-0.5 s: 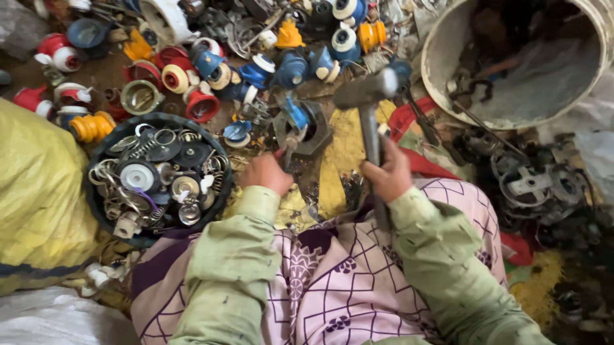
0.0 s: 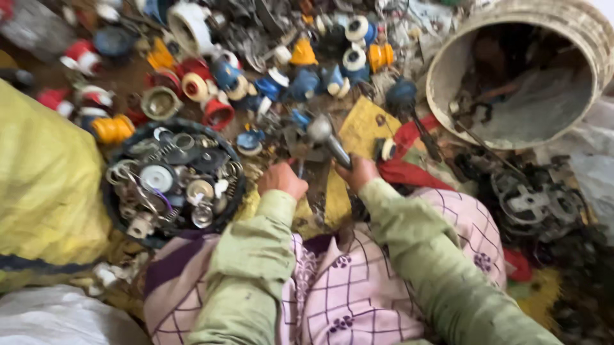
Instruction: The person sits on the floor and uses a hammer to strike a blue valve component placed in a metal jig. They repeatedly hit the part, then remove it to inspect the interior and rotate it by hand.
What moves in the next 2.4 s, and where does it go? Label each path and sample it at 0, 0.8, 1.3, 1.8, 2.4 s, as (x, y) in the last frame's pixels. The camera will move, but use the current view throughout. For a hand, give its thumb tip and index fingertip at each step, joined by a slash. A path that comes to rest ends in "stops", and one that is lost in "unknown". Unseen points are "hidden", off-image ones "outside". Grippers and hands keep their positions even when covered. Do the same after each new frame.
metal hammer: (328, 140) (558, 69) (406, 105) (436, 93) (484, 75)
left hand: (296, 181)/(290, 171) (302, 174)/(299, 164) (303, 170)/(298, 162) (304, 174)/(299, 166) (304, 175)/(299, 168)
right hand: (334, 163)/(346, 161) (608, 93)/(563, 84) (402, 115)/(399, 139) outside (470, 118)/(473, 114)

